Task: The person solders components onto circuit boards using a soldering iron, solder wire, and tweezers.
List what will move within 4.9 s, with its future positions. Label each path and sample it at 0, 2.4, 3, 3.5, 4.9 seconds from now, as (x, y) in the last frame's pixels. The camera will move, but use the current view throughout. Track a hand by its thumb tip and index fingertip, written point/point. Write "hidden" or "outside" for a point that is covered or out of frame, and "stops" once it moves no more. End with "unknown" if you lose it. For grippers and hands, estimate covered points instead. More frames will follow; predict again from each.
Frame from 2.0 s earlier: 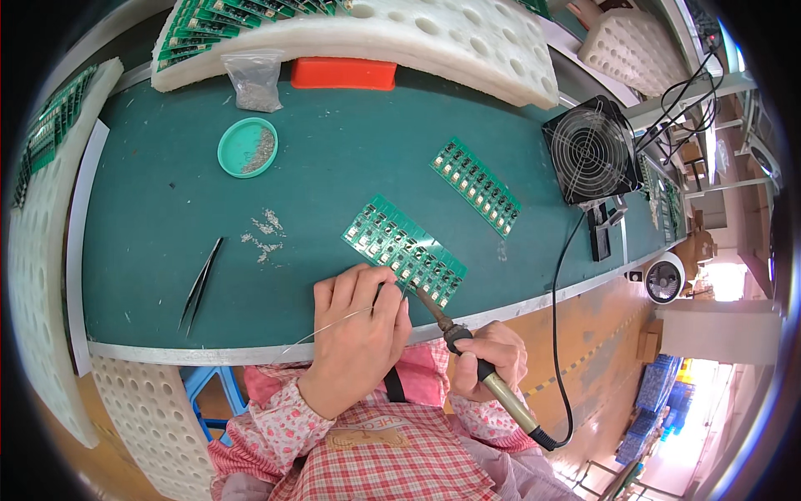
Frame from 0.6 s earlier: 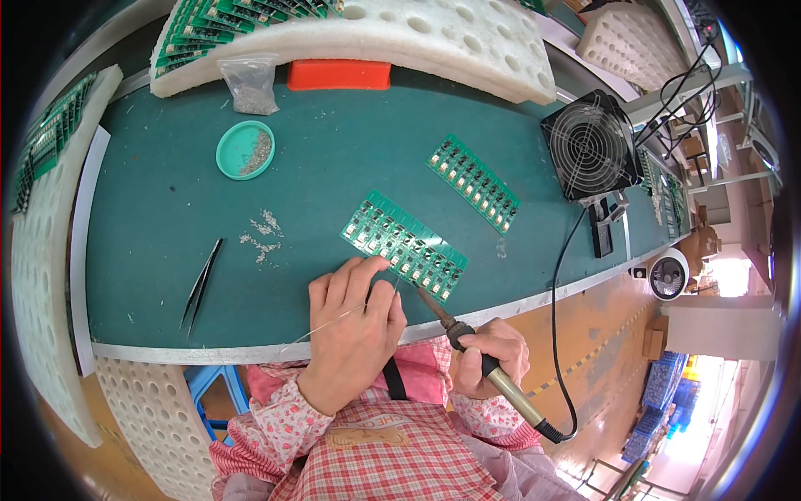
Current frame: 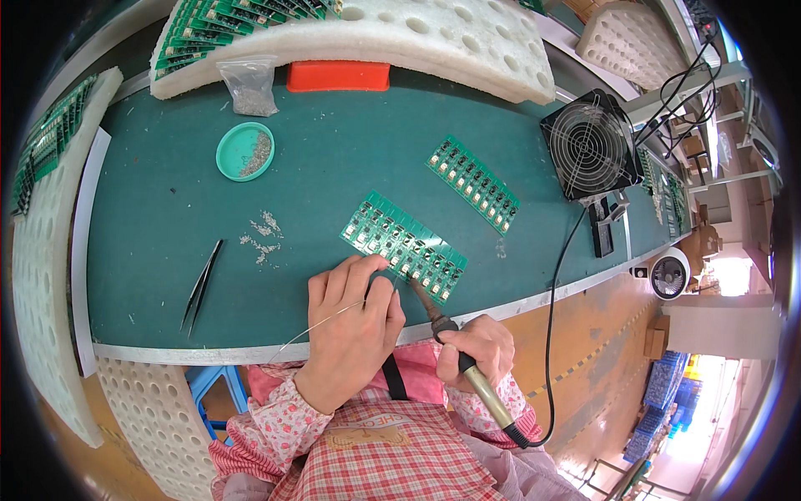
soldering iron: (461, 354) (444, 354) (449, 333) (468, 349) (470, 346)
solder wire: (338, 313) hidden (352, 336) (325, 306) (317, 301)
right hand: (441, 333)/(450, 332) (425, 332)/(433, 330) (421, 336)/(426, 325) (444, 337)/(458, 333) (447, 333)/(461, 326)

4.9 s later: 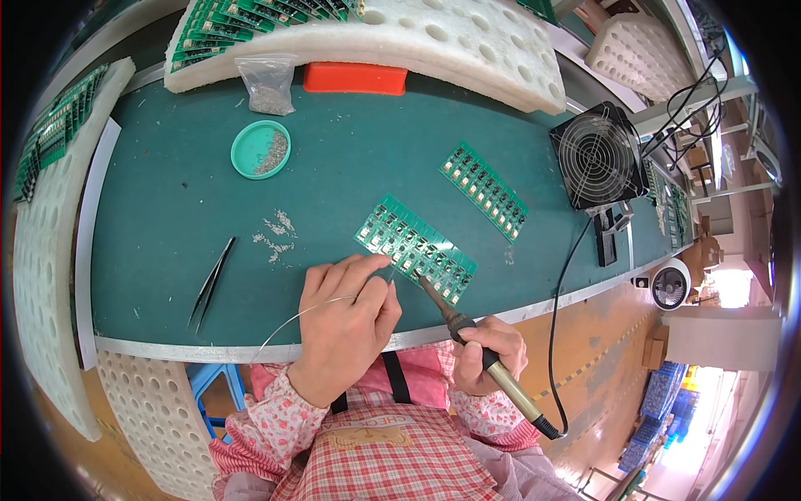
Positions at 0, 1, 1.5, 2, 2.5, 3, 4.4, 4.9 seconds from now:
soldering iron: (478, 349) (442, 354) (479, 345) (470, 342) (465, 335) (456, 331) (645, 267) (589, 317)
solder wire: (328, 302) (329, 300) (328, 300) (329, 299) (324, 291) (324, 293) (308, 297) (365, 345)
green circuit board panel: (417, 248) (418, 249) (417, 248) (418, 249) (418, 247) (418, 248) (413, 268) (419, 267)
left hand: (385, 290)/(374, 300) (388, 288)/(379, 291) (387, 288)/(376, 294) (388, 287)/(378, 295) (383, 279)/(371, 289) (383, 277)/(375, 283) (370, 289)/(358, 298) (416, 338)/(418, 332)
right hand: (456, 336)/(470, 330) (422, 333)/(428, 328) (453, 334)/(468, 329) (443, 329)/(457, 324) (436, 323)/(450, 315) (426, 316)/(441, 309) (646, 255)/(643, 253) (576, 311)/(576, 298)

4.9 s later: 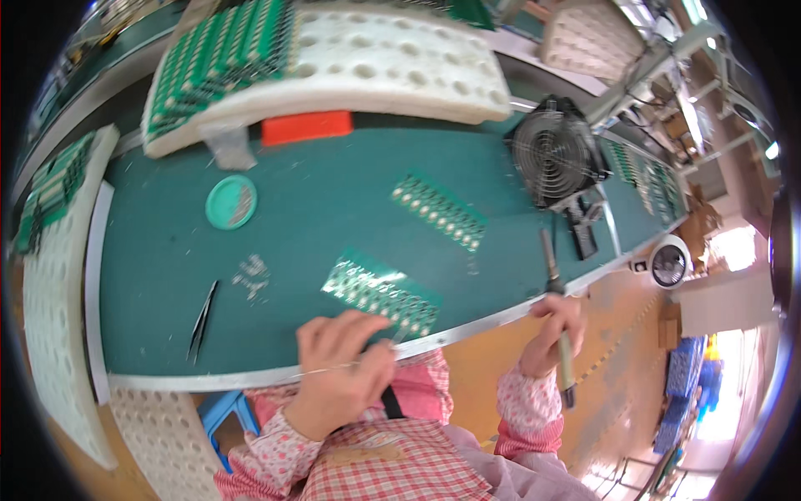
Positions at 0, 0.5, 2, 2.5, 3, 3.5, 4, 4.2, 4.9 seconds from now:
soldering iron: (559, 313) (426, 348) (413, 361) (391, 375) (415, 367) (397, 373) (418, 367) (420, 364) (400, 356)
solder wire: (338, 367) (321, 376) (290, 341) (291, 340) (289, 338) (289, 338) (288, 337) (282, 332) (282, 329)
left hand: (385, 356)/(384, 351) (367, 376)/(343, 379) (344, 324)/(330, 336) (341, 323)/(331, 332) (342, 324)/(329, 333) (344, 324)/(332, 326) (341, 323)/(330, 328) (332, 319)/(320, 335) (335, 314)/(321, 329)
right hand: (545, 310)/(543, 297) (410, 362)/(402, 349) (396, 348)/(405, 341) (376, 365)/(376, 360) (392, 356)/(404, 352) (378, 361)/(381, 355) (395, 357)/(407, 355) (400, 355)/(410, 348) (374, 345)/(382, 339)

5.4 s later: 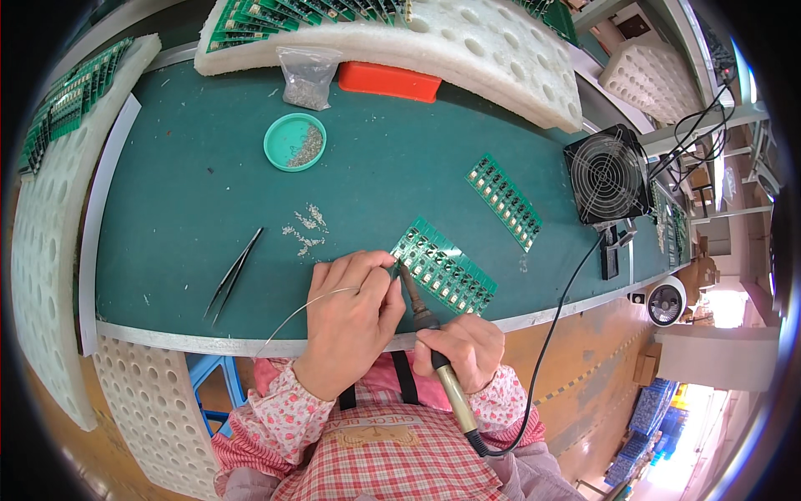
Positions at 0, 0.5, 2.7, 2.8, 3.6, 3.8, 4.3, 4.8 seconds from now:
soldering iron: (437, 351) (457, 350) (450, 342) (449, 342) (470, 347) (482, 313) (499, 263) (499, 279)
solder wire: (328, 294) (328, 294) (330, 293) (330, 293) (331, 292) (329, 291) (320, 280) (335, 270)
left hand: (392, 284)/(380, 293) (389, 284)/(376, 298) (393, 281)/(384, 286) (393, 281)/(383, 286) (392, 283)/(380, 291) (391, 283)/(378, 291) (378, 273)/(371, 282) (404, 257)/(412, 252)
right hand: (417, 335)/(429, 331) (432, 335)/(448, 333) (423, 330)/(437, 325) (422, 330)/(436, 326) (446, 334)/(462, 329) (450, 320)/(467, 298) (449, 293)/(495, 247) (426, 307)/(499, 260)

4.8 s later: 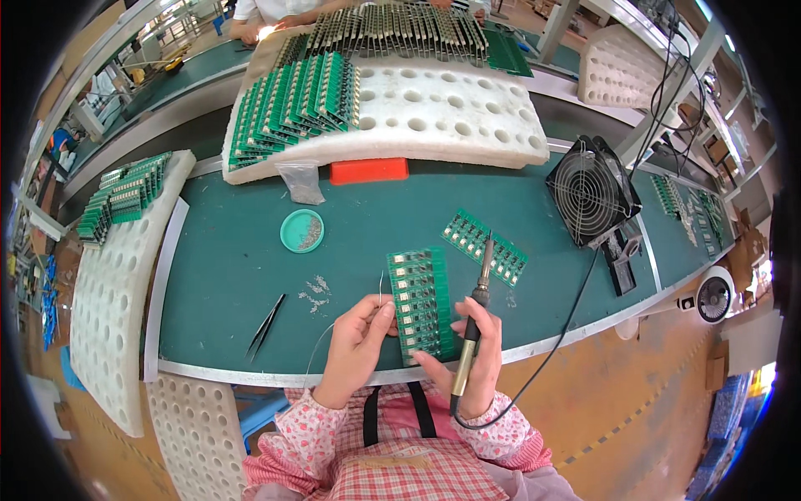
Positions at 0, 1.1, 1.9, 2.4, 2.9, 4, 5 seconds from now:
soldering iron: (476, 316) (486, 303) (486, 300) (488, 301) (486, 302) (522, 253) (434, 355)
solder wire: (338, 322) (339, 313) (345, 308) (347, 310) (345, 312) (211, 336) (334, 386)
green circuit board panel: (421, 306) (423, 320) (425, 320) (428, 320) (423, 320) (207, 285) (207, 285)
green circuit board panel: (484, 247) (484, 247) (484, 247) (484, 247) (484, 247) (483, 250) (395, 333)
left hand: (391, 307)/(401, 304) (400, 301)/(410, 301) (404, 300)/(413, 295) (410, 302)/(418, 293) (419, 316)/(418, 294) (247, 318)/(240, 321) (376, 393)/(352, 396)
right hand: (418, 348)/(468, 298) (442, 327)/(483, 288) (443, 325)/(482, 285) (445, 325)/(484, 285) (448, 322)/(486, 283) (497, 283)/(514, 237) (419, 388)/(412, 377)

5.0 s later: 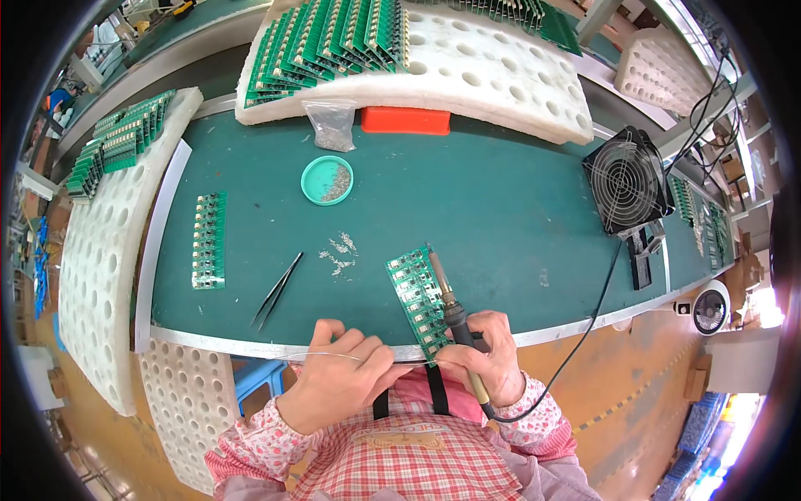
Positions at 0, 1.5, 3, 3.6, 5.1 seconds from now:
soldering iron: (461, 328) (445, 295) (445, 297) (463, 300) (488, 266)
solder wire: (350, 358) (272, 303) (289, 299) (338, 281) (344, 281)
black tweezers: (277, 291) (293, 295) (299, 297) (360, 272) (368, 274)
left hand: (396, 367)/(372, 371) (318, 296)/(316, 285) (319, 293)/(321, 286) (381, 271)/(381, 261) (383, 273)/(383, 263)
right hand: (440, 362)/(438, 351) (418, 328)/(422, 295) (421, 329)/(424, 296) (430, 336)/(440, 302) (488, 272)/(488, 257)

